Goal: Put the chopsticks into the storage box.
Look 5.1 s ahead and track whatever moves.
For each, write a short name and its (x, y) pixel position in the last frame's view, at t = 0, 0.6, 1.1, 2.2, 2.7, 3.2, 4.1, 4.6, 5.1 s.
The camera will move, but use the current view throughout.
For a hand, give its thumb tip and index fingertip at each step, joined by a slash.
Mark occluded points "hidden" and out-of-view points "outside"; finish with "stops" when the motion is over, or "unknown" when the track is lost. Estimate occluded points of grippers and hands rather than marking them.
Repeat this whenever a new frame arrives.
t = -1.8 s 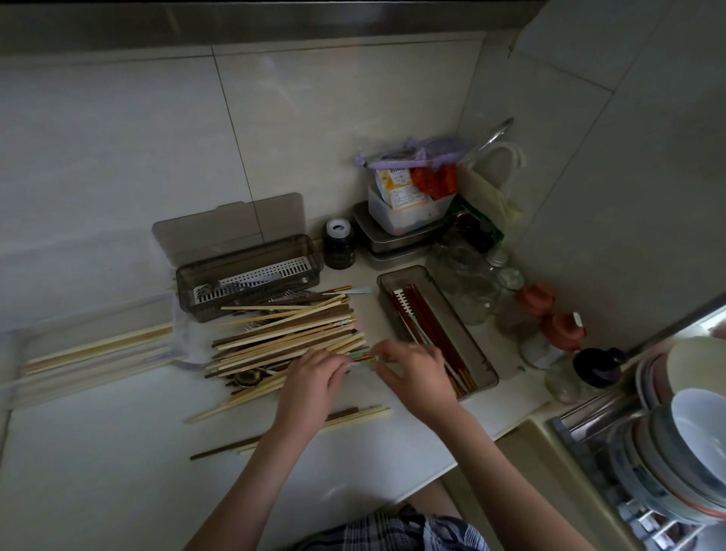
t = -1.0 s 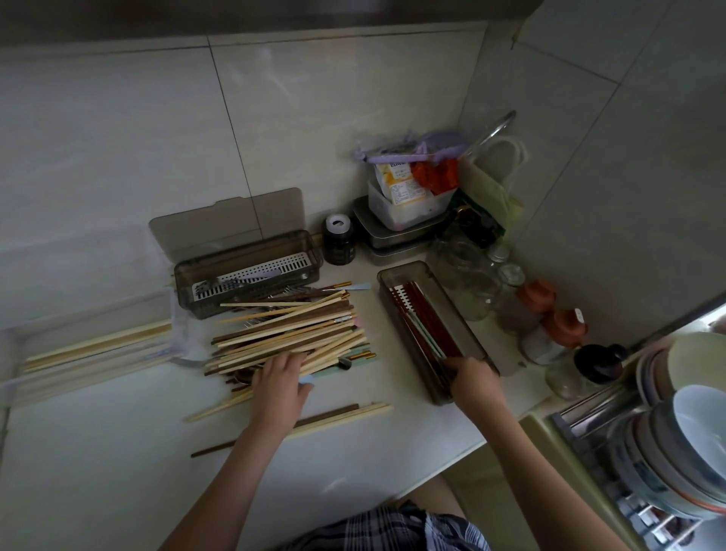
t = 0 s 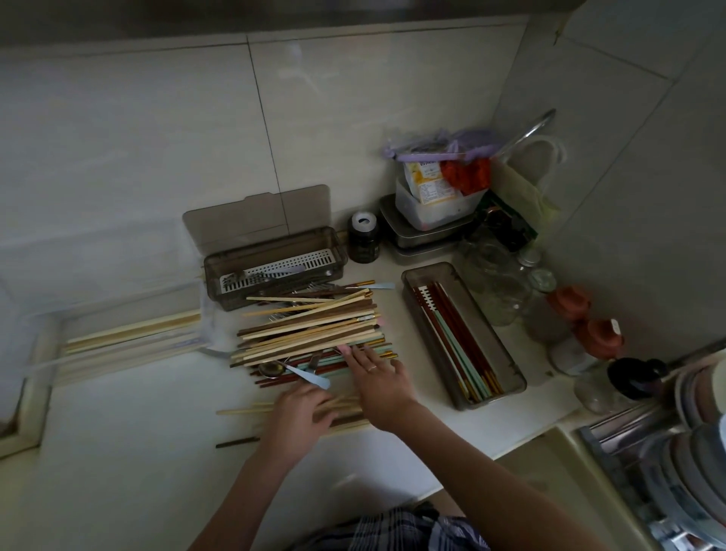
mint green chopstick: hidden hidden (343, 385) (343, 385) (343, 385) (343, 385) (353, 384) (431, 324) (448, 334)
light wooden chopstick: hidden (334, 461) hidden (400, 493) (339, 512) (356, 417) hidden hidden hidden
light wooden chopstick: hidden hidden hidden (333, 366) (333, 366) (333, 366) (354, 356) (347, 348) (335, 322)
spoon with pale blue handle: (302, 375) (316, 383) (305, 379) (301, 358) (302, 358) (302, 358) hidden hidden hidden
left hand: (335, 411)/(336, 395) (304, 392)/(318, 374) (290, 378)/(302, 371) (321, 393)/(326, 388) (340, 417)/(343, 413) (359, 423)/(342, 420) (325, 404)/(335, 385) (334, 405)/(337, 391) (345, 386)/(339, 378)
right hand: (361, 393)/(347, 340) (365, 378)/(353, 342) (359, 387)/(365, 366) (368, 432)/(373, 419) (380, 490)/(381, 471) (380, 407)/(373, 399) (372, 393)/(382, 382) (420, 354)/(401, 338) (471, 385)/(456, 352)

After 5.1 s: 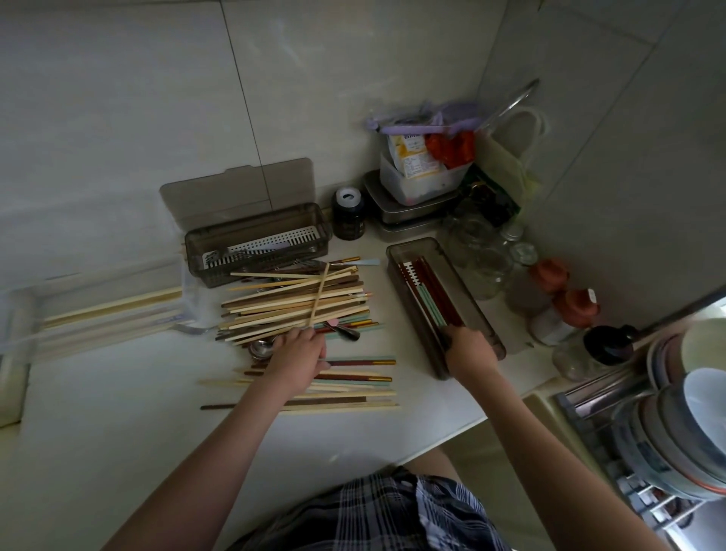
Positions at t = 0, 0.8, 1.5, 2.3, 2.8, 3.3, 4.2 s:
red chopstick with gold end: (338, 362) (343, 353) (433, 294) hidden hidden hidden hidden
red chopstick with gold end: (335, 376) (335, 376) (339, 351) (343, 367) (408, 256) (434, 292) hidden
light wooden chopstick: (319, 295) (334, 304) (300, 326) (300, 326) hidden hidden hidden
left hand: (330, 359)/(323, 352) (298, 361)/(322, 333) (292, 365)/(327, 340) (330, 360)/(329, 358) (335, 367)/(332, 362) (340, 368)/(339, 366) (319, 357)/(337, 340)
right hand: (453, 355)/(440, 324) (392, 340)/(372, 324) (446, 339)/(431, 314) (358, 371)/(365, 353) (433, 307)/(428, 266) (438, 325)/(437, 309) (371, 379)/(370, 363)

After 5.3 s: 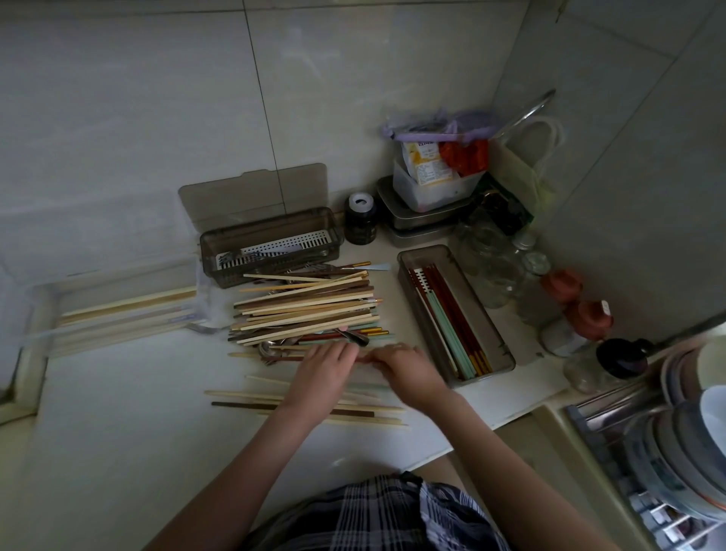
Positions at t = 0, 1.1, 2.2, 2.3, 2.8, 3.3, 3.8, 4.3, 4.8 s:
red chopstick with gold end: (358, 360) (441, 293) hidden hidden hidden hidden hidden hidden hidden
mint green chopstick: (354, 387) (351, 384) (432, 315) (432, 311) hidden hidden hidden hidden hidden
mint green chopstick: hidden hidden hidden hidden (321, 342) (321, 342) (329, 359) (423, 293) (433, 309)
pair of light wooden chopsticks: hidden (343, 352) (343, 368) (341, 378) (337, 385) (329, 382) stops
left hand: (347, 379)/(355, 355) (337, 394)/(335, 385) (324, 375)/(335, 366) (323, 384)/(335, 379) (330, 382)/(332, 388) (305, 361)/(308, 354) (303, 368)/(312, 352) (316, 360)/(316, 359) (325, 346)/(328, 347)
right hand: (375, 358)/(359, 353) (439, 329)/(425, 302) (460, 343)/(450, 314) (451, 334)/(452, 299) (364, 357)/(345, 322) (362, 357)/(355, 331) (365, 361)/(364, 334) (418, 320)/(401, 283) (440, 325)/(435, 307)

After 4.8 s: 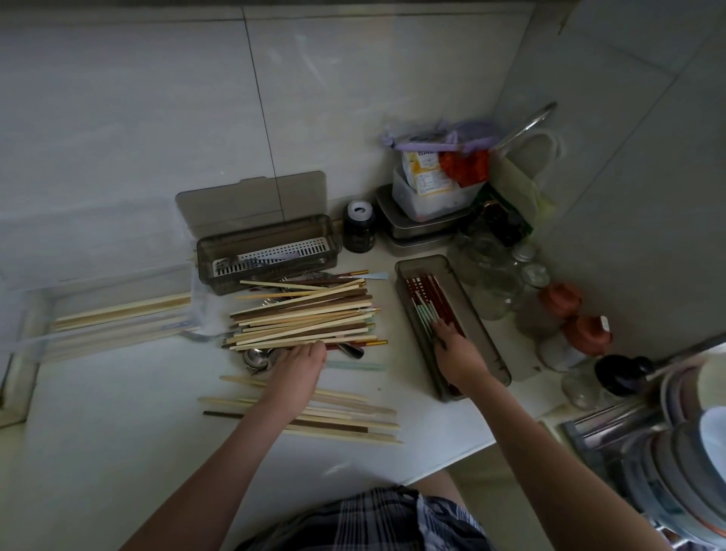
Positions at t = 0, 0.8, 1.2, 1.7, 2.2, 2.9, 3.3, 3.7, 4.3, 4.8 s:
mint green chopstick: (335, 364) (423, 309) (438, 330) (434, 320) hidden hidden hidden hidden hidden hidden
red chopstick with gold end: hidden hidden hidden hidden (334, 345) (343, 346) (354, 327) (433, 292) (438, 301) hidden
bunch of wooden chopsticks: (306, 337) (307, 338) (305, 339) (295, 356) (286, 369) (287, 367) (285, 362) (301, 365) stops
spoon with pink handle: hidden hidden hidden (322, 336) (297, 328) stops
left hand: (320, 356)/(323, 358) (325, 348)/(323, 327) (325, 342)/(327, 317) (316, 356)/(321, 331) (310, 391)/(313, 373) (321, 393)/(322, 367) (327, 388)/(315, 340) (323, 366)/(319, 358) (335, 348)/(336, 332) (330, 376)/(324, 368)
right hand: (436, 337)/(433, 318) (419, 335)/(404, 310) (475, 354)/(453, 326) (452, 347)/(444, 326) (370, 352)/(360, 335) (381, 347)/(369, 326) (394, 316)/(386, 312) (476, 301)/(479, 304) (441, 336)/(446, 321) (362, 381)/(374, 365)

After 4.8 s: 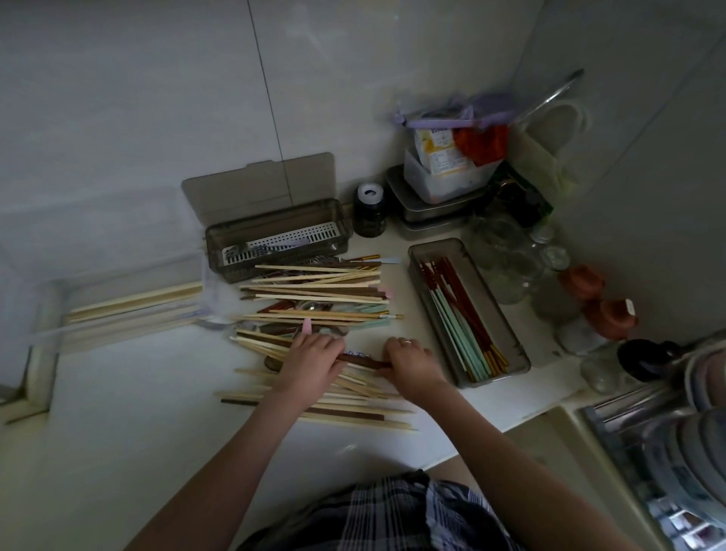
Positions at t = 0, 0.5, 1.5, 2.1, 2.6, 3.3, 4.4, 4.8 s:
red chopstick with gold end: (357, 359) (368, 343) (460, 297) hidden hidden hidden hidden hidden
mint green chopstick: hidden hidden hidden (351, 327) (353, 326) (382, 277) hidden hidden
mint green chopstick: hidden hidden hidden hidden hidden hidden (374, 320) (449, 291)
wooden chopstick with blue band: (352, 316) (352, 316) (358, 325) (364, 368) (356, 366) (365, 376) stops
left hand: (344, 363)/(339, 356) (355, 349)/(347, 343) (331, 334)/(342, 325) (341, 363)/(346, 359) (342, 374)/(342, 367) (351, 327)/(344, 327) (371, 315)/(376, 318) (336, 333)/(338, 320)
right hand: (377, 367)/(388, 352) (391, 338)/(403, 345) (471, 349)/(458, 320) (413, 322)/(398, 311) (386, 343)/(378, 324) (424, 285)/(410, 279) (416, 322)/(408, 305) (473, 312)/(466, 303)

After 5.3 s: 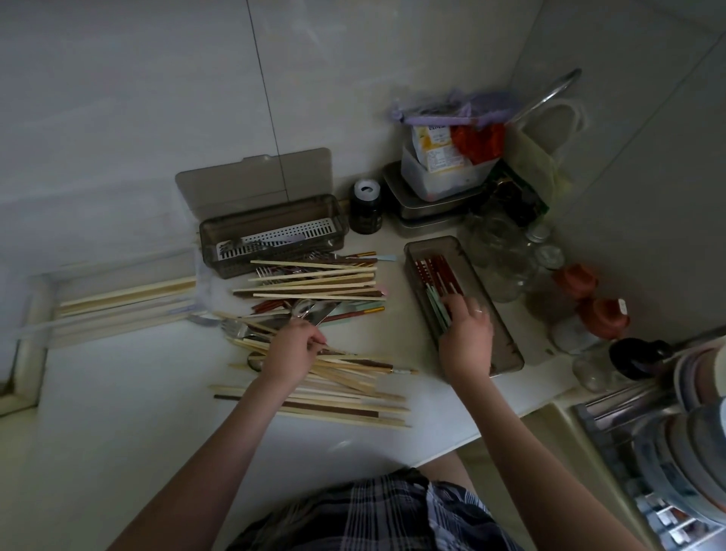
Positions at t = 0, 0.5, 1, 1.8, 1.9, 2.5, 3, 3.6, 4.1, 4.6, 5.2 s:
mint green chopstick: (445, 293) (466, 315) (466, 315) (466, 315) (466, 315) hidden hidden hidden hidden hidden hidden
mint green chopstick: (346, 309) (346, 309) (331, 315) (337, 338) (342, 337) (434, 269) (459, 312) hidden hidden hidden hidden
red chopstick with gold end: (338, 317) (338, 317) (338, 317) (335, 343) (344, 354) (353, 331) (372, 337) (392, 330) (455, 288) (453, 302) (454, 301)
mint green chopstick: hidden hidden hidden hidden hidden (356, 311) (356, 311) (356, 311) (356, 311) (356, 311) (366, 326)
left hand: (319, 343)/(326, 339) (316, 360)/(317, 355) (320, 363)/(319, 344) (305, 352)/(300, 325) (304, 351)/(300, 320) (338, 335)/(339, 330) (364, 331)/(361, 324) (373, 344)/(381, 323) (319, 322)/(331, 316) (337, 315)/(342, 305) (365, 324)/(359, 308)
right hand: (459, 328)/(447, 297) (364, 358)/(359, 355) (353, 330)/(344, 309) (355, 347)/(357, 340) (360, 341)/(362, 341) (478, 274)/(466, 271) (488, 343)/(475, 332) (409, 327)/(396, 319) (495, 310)/(479, 299) (478, 345)/(465, 336) (470, 342)/(460, 330)

